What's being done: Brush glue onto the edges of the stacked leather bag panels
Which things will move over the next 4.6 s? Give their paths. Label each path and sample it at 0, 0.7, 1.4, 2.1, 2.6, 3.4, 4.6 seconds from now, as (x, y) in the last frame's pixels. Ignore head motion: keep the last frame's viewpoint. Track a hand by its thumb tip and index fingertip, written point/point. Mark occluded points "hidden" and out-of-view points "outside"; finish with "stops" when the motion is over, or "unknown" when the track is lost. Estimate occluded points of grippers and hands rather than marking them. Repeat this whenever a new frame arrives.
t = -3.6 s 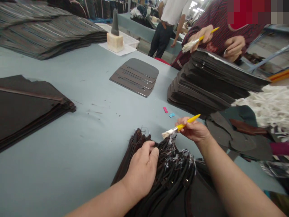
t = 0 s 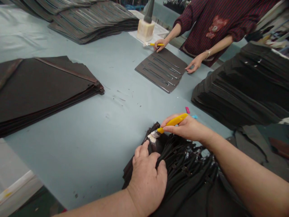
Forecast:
yellow-handled glue brush: (166, 127) (179, 117) (189, 132) (185, 118) (186, 116) (188, 116) (176, 113)
stack of dark leather panels with glued tips: (178, 181) (178, 180) (180, 183) (177, 180) (178, 179) (177, 178) (173, 172)
left hand: (160, 162)/(162, 159) (159, 160)/(164, 165) (160, 162)/(165, 168) (158, 145)/(159, 143) (158, 146)/(156, 138) (157, 146)/(165, 144) (152, 145)/(158, 143)
right hand: (165, 129)/(165, 128) (178, 118)/(177, 119) (183, 130)/(187, 134) (180, 117)/(182, 119) (182, 114)/(185, 116) (185, 115)/(186, 118) (174, 110)/(175, 112)

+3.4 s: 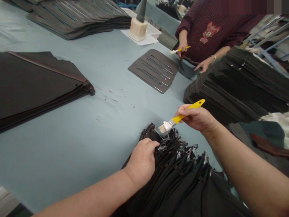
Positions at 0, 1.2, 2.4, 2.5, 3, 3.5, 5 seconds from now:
yellow-handled glue brush: (181, 117) (170, 114) (167, 118) (163, 119) (166, 115) (175, 122) (156, 125)
stack of dark leather panels with glued tips: (172, 181) (168, 175) (168, 177) (168, 176) (169, 176) (170, 175) (163, 173)
left hand: (151, 149)/(160, 146) (146, 148)/(152, 145) (149, 139)/(152, 144) (148, 139)/(151, 144) (147, 138)/(145, 132) (148, 142)/(154, 140) (145, 148)/(142, 141)
right hand: (178, 117)/(179, 119) (168, 111)/(168, 113) (165, 115)/(166, 118) (161, 116)/(162, 118) (163, 113)/(164, 115) (179, 123)/(176, 122) (150, 123)/(152, 126)

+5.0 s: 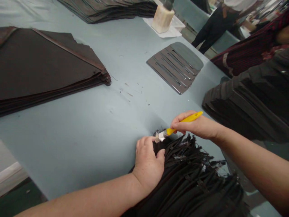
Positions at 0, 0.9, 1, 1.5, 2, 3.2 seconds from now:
yellow-handled glue brush: (176, 128) (179, 127) (185, 125) (187, 124) (190, 114) (194, 119)
left hand: (159, 151)/(157, 142) (159, 149)/(163, 152) (160, 150)/(164, 154) (160, 151)/(166, 154) (158, 148)/(163, 150) (159, 149)/(159, 140)
right hand: (170, 125)/(171, 128) (176, 122)/(178, 126) (181, 121)/(183, 125) (182, 120)/(184, 123) (184, 111)/(186, 117) (189, 113)/(191, 118)

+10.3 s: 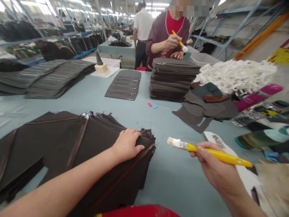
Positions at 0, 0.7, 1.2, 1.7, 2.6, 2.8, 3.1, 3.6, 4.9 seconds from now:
yellow-handled glue brush: (205, 151) (179, 141) (186, 136) (174, 141) (182, 136) (164, 138) (167, 139) (175, 133) (164, 133)
stack of dark leather panels with glued tips: (102, 163) (102, 158) (101, 158) (100, 157) (102, 154) (103, 155) stops
left hand: (144, 147)/(142, 137) (142, 146)/(146, 139) (149, 146)/(146, 141) (146, 148)/(143, 150) (143, 152)/(144, 152) (138, 143)/(143, 142) (141, 145)/(142, 136) (140, 143)/(139, 141) (141, 141)/(141, 137)
right hand: (192, 146)/(190, 146) (172, 140)/(172, 141) (184, 130)/(187, 135) (170, 133)/(175, 142) (174, 132)/(175, 138) (160, 134)/(161, 140) (160, 134)/(161, 140) (170, 132)/(170, 132) (160, 131)/(160, 134)

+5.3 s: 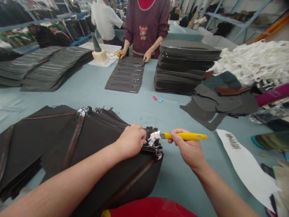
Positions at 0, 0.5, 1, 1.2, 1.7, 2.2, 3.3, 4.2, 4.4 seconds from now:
yellow-handled glue brush: (177, 136) (181, 143) (187, 139) (176, 133) (167, 133) (175, 135) (162, 122) (165, 121) (167, 121)
stack of dark leather panels with glued tips: (104, 160) (104, 161) (105, 159) (105, 158) (103, 158) (105, 159) (105, 155) stops
left hand: (146, 143)/(143, 143) (143, 145)/(141, 148) (143, 138)/(142, 142) (142, 136)/(142, 135) (143, 141)/(143, 138) (144, 139)/(142, 141) (144, 135)/(142, 132) (141, 132)/(139, 134) (141, 132)/(139, 134)
right hand: (173, 133)/(172, 135) (177, 144)/(174, 145) (182, 139)/(179, 141) (171, 129)/(170, 132) (163, 131)/(163, 135) (171, 135)/(169, 136) (158, 119)/(158, 124) (161, 120)/(161, 122) (167, 120)/(165, 120)

